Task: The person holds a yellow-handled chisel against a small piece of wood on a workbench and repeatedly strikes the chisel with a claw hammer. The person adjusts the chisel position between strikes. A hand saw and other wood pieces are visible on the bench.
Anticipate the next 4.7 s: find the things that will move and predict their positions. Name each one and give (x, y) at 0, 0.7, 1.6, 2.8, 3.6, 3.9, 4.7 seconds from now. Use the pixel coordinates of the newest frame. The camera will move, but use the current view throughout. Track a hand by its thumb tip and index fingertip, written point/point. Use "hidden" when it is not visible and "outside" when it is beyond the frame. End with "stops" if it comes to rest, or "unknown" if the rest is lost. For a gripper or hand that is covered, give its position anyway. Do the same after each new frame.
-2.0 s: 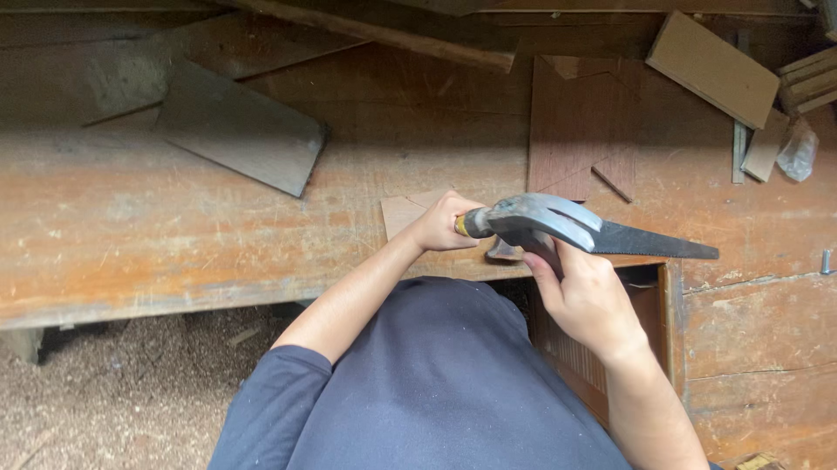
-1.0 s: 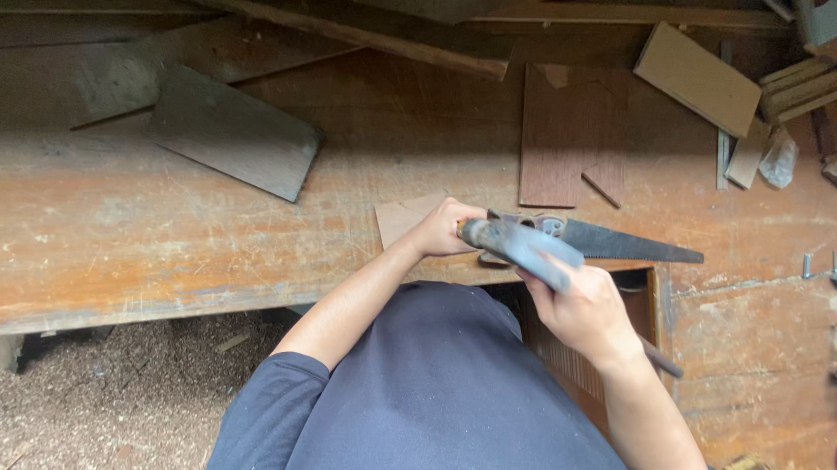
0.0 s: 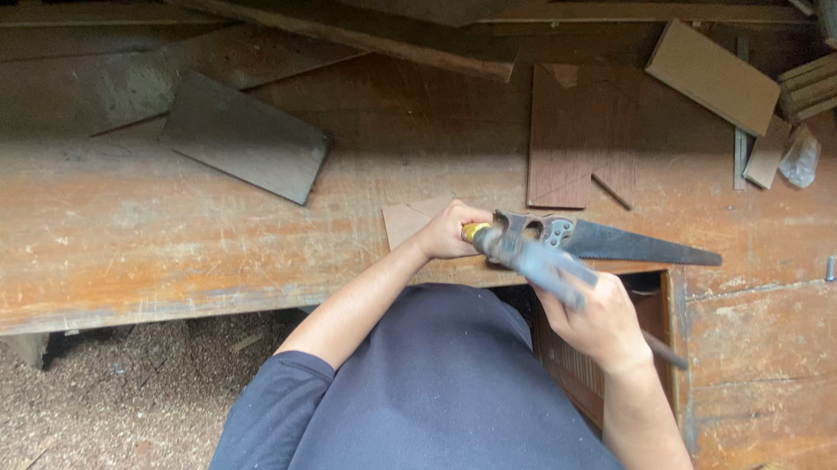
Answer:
claw hammer: (547, 269) (760, 346) (729, 362) (626, 299) (492, 268) stops
yellow-handled chisel: (471, 232) (477, 237) (479, 236) (477, 243) (434, 216) (403, 187) (394, 195)
left hand: (493, 249)/(493, 238) (488, 252)/(484, 241) (488, 252)/(481, 241) (488, 255)/(475, 243) (460, 230)/(451, 229) (414, 175)/(413, 190) (399, 172)/(393, 194)
right hand: (546, 285)/(541, 270) (781, 373)/(709, 314) (725, 363)/(667, 322) (605, 338)/(574, 306) (490, 279)/(497, 274) stops

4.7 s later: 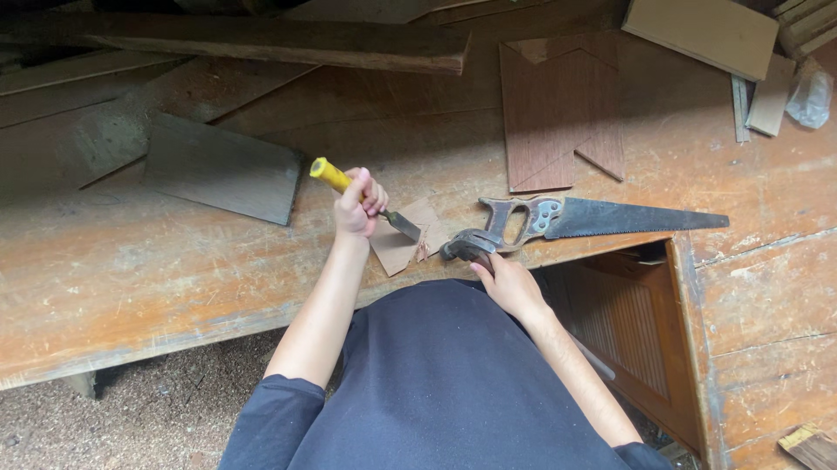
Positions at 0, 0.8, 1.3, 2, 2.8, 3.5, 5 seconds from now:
claw hammer: (476, 251) (481, 247) (479, 248) (580, 281) (502, 294) (469, 259) (576, 254)
yellow-handled chisel: (362, 197) (387, 250) (399, 247) (432, 253) (416, 233) (434, 208) (439, 215)
left hand: (363, 173)/(362, 196) (421, 245)/(415, 250) (433, 244)/(427, 248) (457, 245)/(443, 249) (441, 226)/(433, 231) (451, 218)/(447, 212) (455, 221)/(448, 212)
right hand: (475, 265)/(485, 258) (479, 261)/(487, 250) (479, 262)/(487, 251) (560, 295)/(561, 278) (504, 307)/(517, 288) (487, 272)/(484, 250) (547, 277)/(550, 262)

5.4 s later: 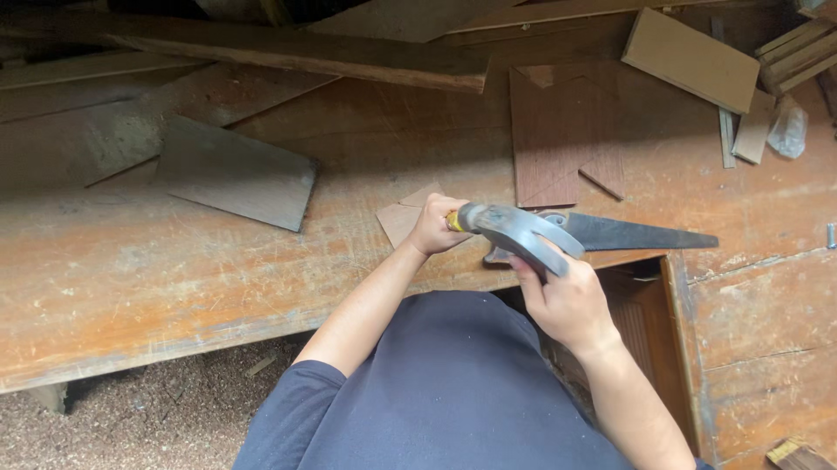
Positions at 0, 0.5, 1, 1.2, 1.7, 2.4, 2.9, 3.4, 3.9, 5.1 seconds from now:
claw hammer: (523, 236) (535, 242) (519, 250) (578, 253) (601, 257) (523, 238) (632, 279) (513, 236) (616, 293) (474, 252)
yellow-handled chisel: (455, 221) (458, 224) (452, 224) (448, 217) (451, 217) (458, 234) (448, 218) (446, 226) (445, 220) (388, 190)
left hand: (479, 230)/(477, 217) (475, 233)/(470, 223) (480, 234)/(468, 229) (472, 223)/(460, 225) (473, 221)/(462, 224) (477, 239)/(475, 229) (469, 224)/(454, 228) (473, 238)/(467, 231) (466, 226)/(449, 228) (399, 180)/(391, 188)
right hand: (519, 262)/(526, 247) (532, 263)/(537, 250) (523, 273)/(524, 256) (554, 270)/(562, 252) (577, 287)/(580, 266) (514, 265)/(519, 252) (572, 285)/(567, 276) (506, 259)/(510, 241) (554, 298)/(549, 277) (479, 268)/(491, 271)

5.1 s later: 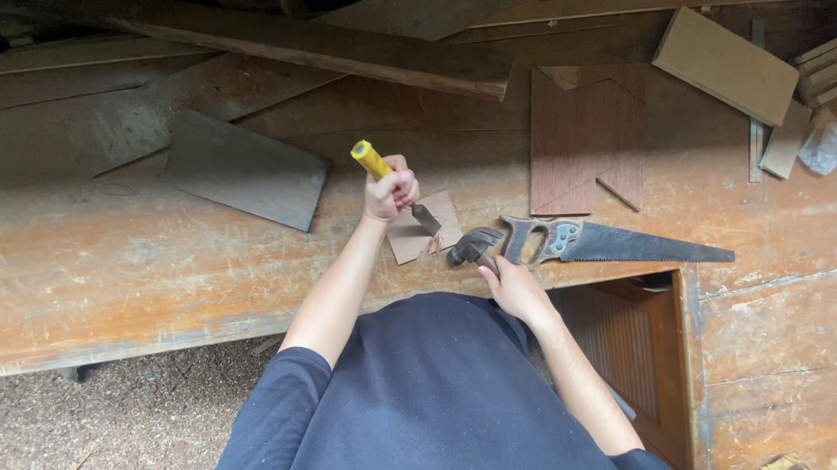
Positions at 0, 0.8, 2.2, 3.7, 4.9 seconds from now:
claw hammer: (479, 249) (479, 247) (500, 265) (545, 321) (642, 269)
yellow-handled chisel: (391, 184) (402, 214) (439, 245) (457, 245) (444, 233)
left hand: (403, 174)/(394, 182) (432, 223)/(413, 227) (467, 258)/(445, 246) (471, 257)/(460, 245) (461, 237)/(445, 236)
right hand: (483, 267)/(495, 269) (484, 267)/(494, 267) (500, 297)/(506, 276) (516, 335)/(528, 321) (621, 310)/(603, 277)

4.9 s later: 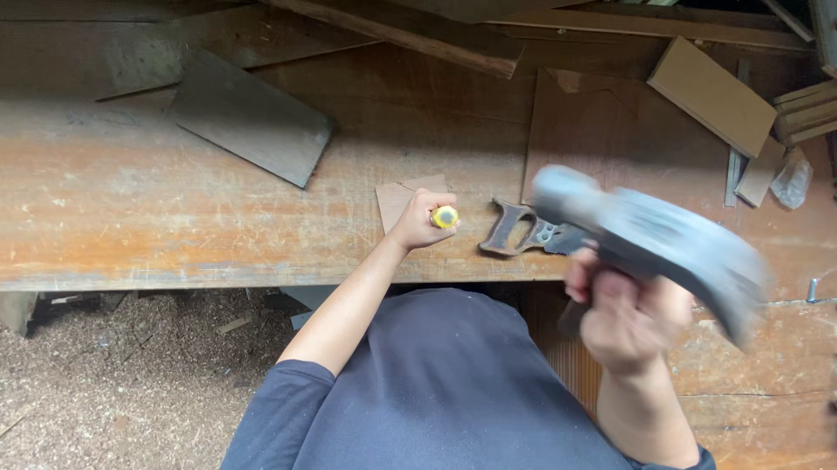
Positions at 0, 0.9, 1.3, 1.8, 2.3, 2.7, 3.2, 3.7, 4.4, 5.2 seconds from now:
claw hammer: (647, 245) (592, 250) (502, 271) (568, 259) (513, 246) (504, 215) (485, 230) (490, 232) stops
yellow-handled chisel: (443, 217) (445, 224) (449, 226) (450, 226) (450, 225) (446, 217) (424, 189) (384, 173) (408, 179) (417, 191)
left hand: (459, 222)/(444, 219) (463, 232)/(453, 225) (467, 238)/(460, 229) (464, 236)/(457, 228) (467, 238)/(469, 223) (461, 226)/(453, 222) (446, 198)/(443, 200) (385, 154)/(388, 157) (432, 180)/(421, 188) (446, 190)/(435, 199)
right hand: (624, 282)/(609, 252) (569, 276)/(566, 256) (506, 294)/(507, 273) (564, 291)/(568, 276) (506, 266)/(509, 248) (498, 236)/(507, 236) (482, 250)/(490, 256) (483, 252)/(489, 260) (487, 253)/(495, 250) (490, 252)/(498, 251)

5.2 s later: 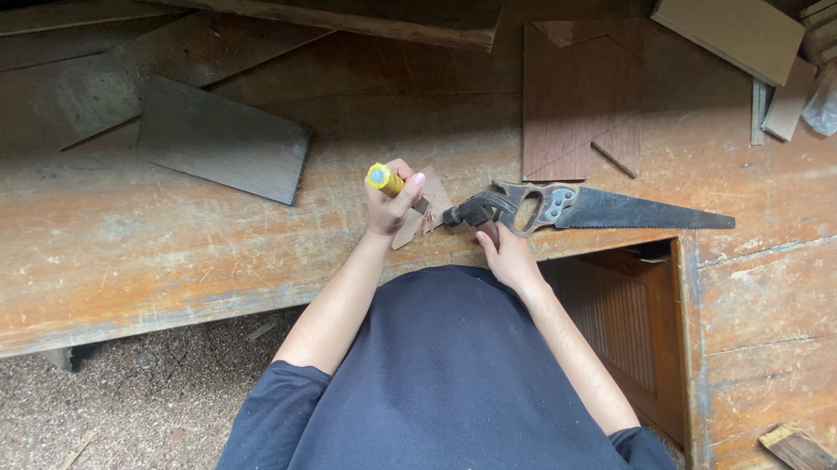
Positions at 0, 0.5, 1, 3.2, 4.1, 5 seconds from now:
claw hammer: (484, 213) (485, 213) (489, 220) (502, 206) (725, 280) (559, 222)
yellow-handled chisel: (391, 184) (392, 192) (434, 210) (436, 200) (441, 201) (429, 206)
left hand: (421, 179)/(412, 189) (422, 187)/(413, 196) (461, 224)/(451, 220) (466, 209)/(459, 202) (461, 217)/(442, 214) (459, 205)/(438, 211)
right hand: (480, 233)/(489, 229) (481, 232)/(490, 229) (482, 248)/(480, 232) (554, 254)/(552, 241) (587, 287)/(578, 265) (547, 269)/(550, 248)

